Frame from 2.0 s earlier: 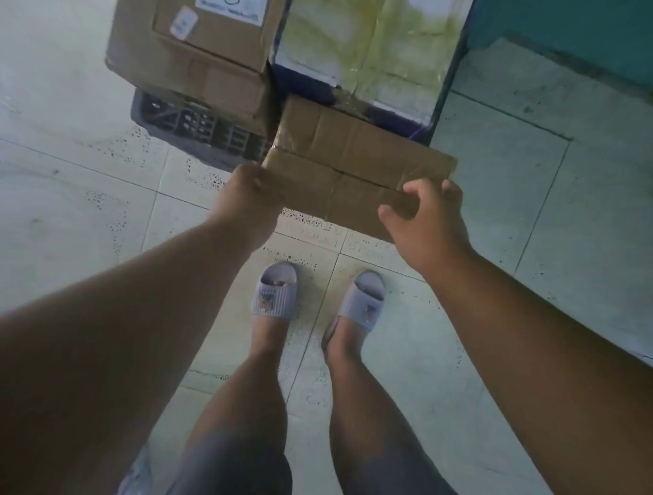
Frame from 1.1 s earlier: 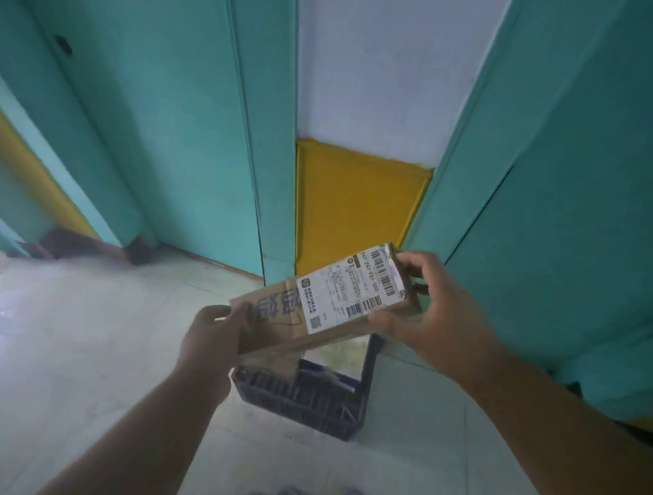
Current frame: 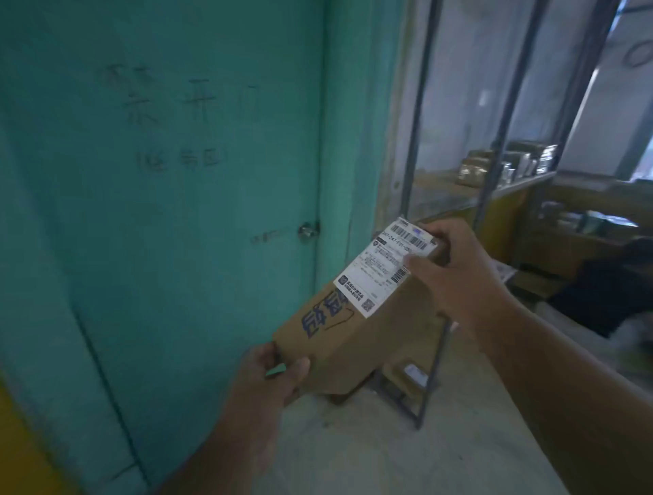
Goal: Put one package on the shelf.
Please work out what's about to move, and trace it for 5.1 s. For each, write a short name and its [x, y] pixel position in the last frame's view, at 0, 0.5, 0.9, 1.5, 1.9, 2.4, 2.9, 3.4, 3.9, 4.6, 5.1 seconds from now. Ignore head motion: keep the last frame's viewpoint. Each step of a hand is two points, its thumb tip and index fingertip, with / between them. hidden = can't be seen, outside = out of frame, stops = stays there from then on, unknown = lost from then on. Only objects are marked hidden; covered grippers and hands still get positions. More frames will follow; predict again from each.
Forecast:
long cardboard box with blue print: [359, 311] [523, 249] [631, 220] [616, 194] [598, 216] [567, 234] [525, 236] [508, 241] [499, 246] [500, 241] [500, 241]
left hand: [316, 367]/[295, 345] [499, 294]/[478, 272] [606, 260]/[590, 241] [604, 225]/[589, 216] [584, 239]/[577, 232] [573, 255]/[563, 250] [538, 252]/[529, 250] [528, 252]/[521, 254] [511, 251]/[508, 253] [526, 251]/[516, 252] [548, 279]/[540, 280]
right hand: [403, 255]/[420, 231] [554, 212]/[584, 187] [652, 190]/outside [636, 172]/outside [608, 197]/[622, 178] [572, 216]/[570, 202] [525, 221]/[517, 209] [502, 229]/[490, 220] [502, 240]/[491, 237] [523, 233]/[513, 230] [538, 253]/[525, 249]

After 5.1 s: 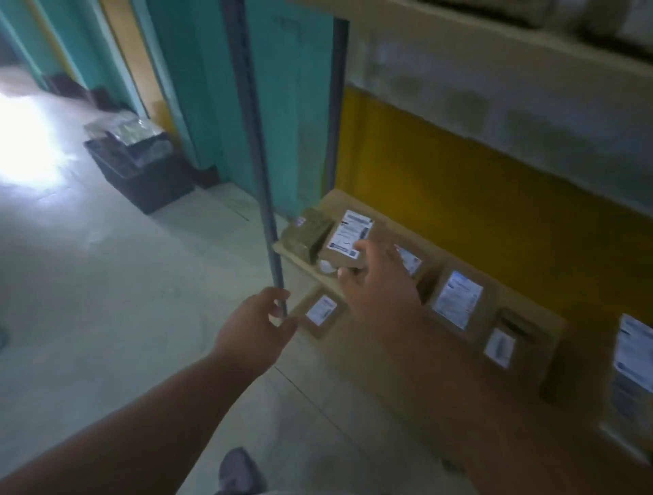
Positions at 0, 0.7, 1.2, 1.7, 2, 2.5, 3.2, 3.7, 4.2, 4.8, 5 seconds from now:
flat cardboard box with white label: [110, 121] [110, 121] [110, 121] [110, 121] [110, 121] [110, 121] [118, 120] [105, 111] [60, 29] [66, 18] [64, 44]
left hand: [299, 314]/[291, 295] [50, 199]/[39, 191] outside [20, 54]/[18, 53] [16, 33]/[15, 32] [47, 54]/[51, 57] [100, 120]/[99, 124] [86, 110]/[81, 108] [43, 39]/[52, 41] [58, 26]/[67, 27] [62, 52]/[69, 50]
right hand: [339, 266]/[351, 243] [55, 145]/[64, 128] outside [27, 21]/[35, 15] outside [60, 29]/[73, 29] [123, 111]/[135, 111] [116, 102]/[126, 103] [60, 11]/[63, 3] outside [49, 18]/[62, 7]

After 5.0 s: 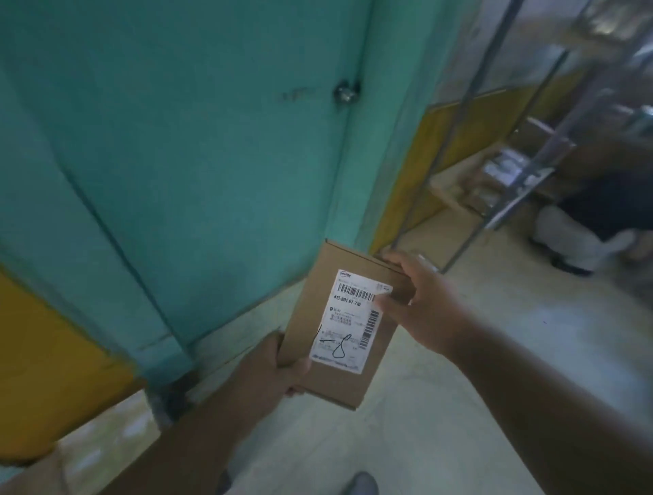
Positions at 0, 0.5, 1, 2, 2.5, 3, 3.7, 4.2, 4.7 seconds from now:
flat cardboard box with white label: [343, 325] [581, 274] outside outside [570, 225] [499, 253] [444, 249] stops
left hand: [304, 364]/[300, 349] [547, 289]/[543, 273] outside [634, 193]/[621, 174] [560, 224]/[538, 215] [490, 255]/[476, 252] [447, 254]/[433, 250] [467, 257]/[457, 252] [583, 271]/[567, 265]
right hand: [374, 295]/[373, 257] [614, 277]/outside outside outside [591, 228]/[579, 220] [515, 252]/[514, 250] [458, 253]/[455, 252] [475, 251]/[471, 248] [596, 244]/[582, 240]

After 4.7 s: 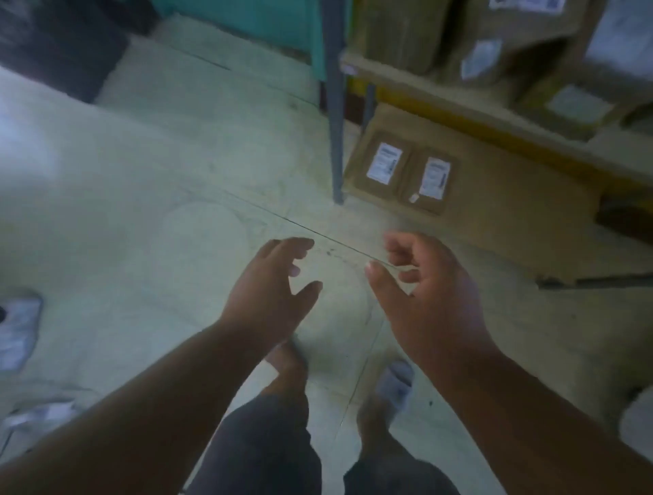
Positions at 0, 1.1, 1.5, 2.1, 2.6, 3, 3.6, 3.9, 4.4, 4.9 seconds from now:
left hand: [317, 282]/[315, 240] outside outside outside outside outside outside outside outside outside

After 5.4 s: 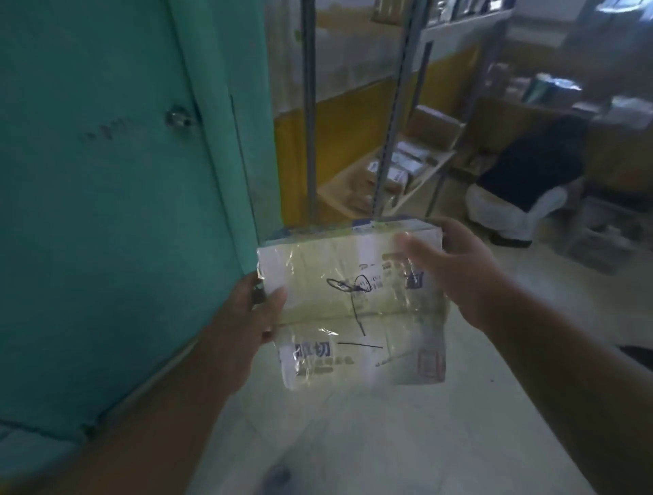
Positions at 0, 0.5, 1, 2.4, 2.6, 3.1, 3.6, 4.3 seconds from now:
taped yellow and blue carton: [354, 304] [492, 220] [576, 205] [460, 201] [440, 216] [407, 221] [391, 224] [432, 196]
left hand: [285, 291]/[283, 277] [441, 199]/[430, 202] [535, 192]/[514, 193] [446, 204]/[428, 204] [426, 221]/[411, 219] [392, 227]/[382, 219] [383, 225]/[372, 220] [441, 231]/[432, 231]
right hand: [400, 235]/[411, 223] [571, 183]/[567, 189] [639, 191]/[637, 203] [475, 194]/[478, 198] [454, 210]/[457, 214] [422, 221]/[421, 214] [405, 221]/[402, 216] [444, 211]/[436, 206]

